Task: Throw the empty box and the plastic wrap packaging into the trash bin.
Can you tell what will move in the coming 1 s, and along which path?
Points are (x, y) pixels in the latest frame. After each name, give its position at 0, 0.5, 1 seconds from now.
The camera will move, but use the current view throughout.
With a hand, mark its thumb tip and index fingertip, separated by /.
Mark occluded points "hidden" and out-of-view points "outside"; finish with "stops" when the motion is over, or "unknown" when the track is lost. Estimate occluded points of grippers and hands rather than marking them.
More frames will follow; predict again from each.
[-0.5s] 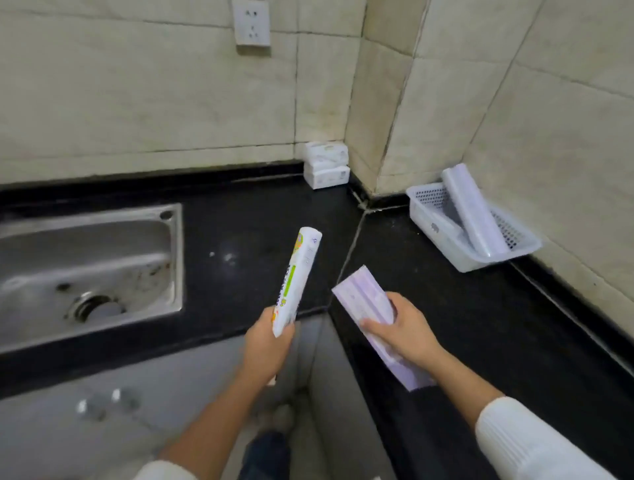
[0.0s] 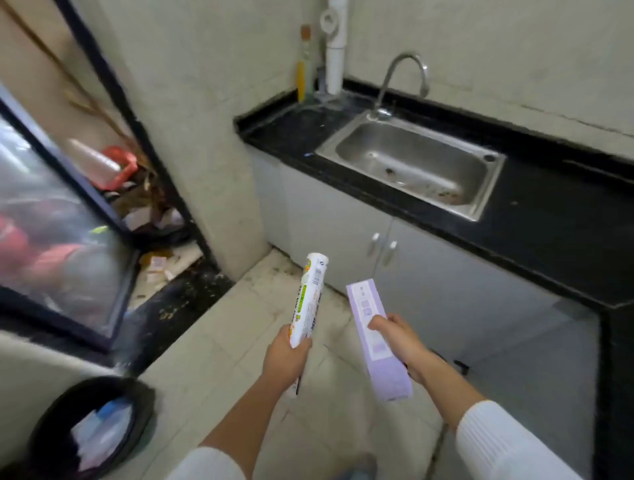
white plastic wrap packaging tube: (304, 319) outside (48, 475)
light purple cardboard box: (377, 338) (104, 475) (73, 458)
left hand: (309, 337)/(302, 332) outside outside/(53, 476)
right hand: (369, 325)/(369, 325) (89, 467)/(115, 467) (69, 454)/(79, 455)

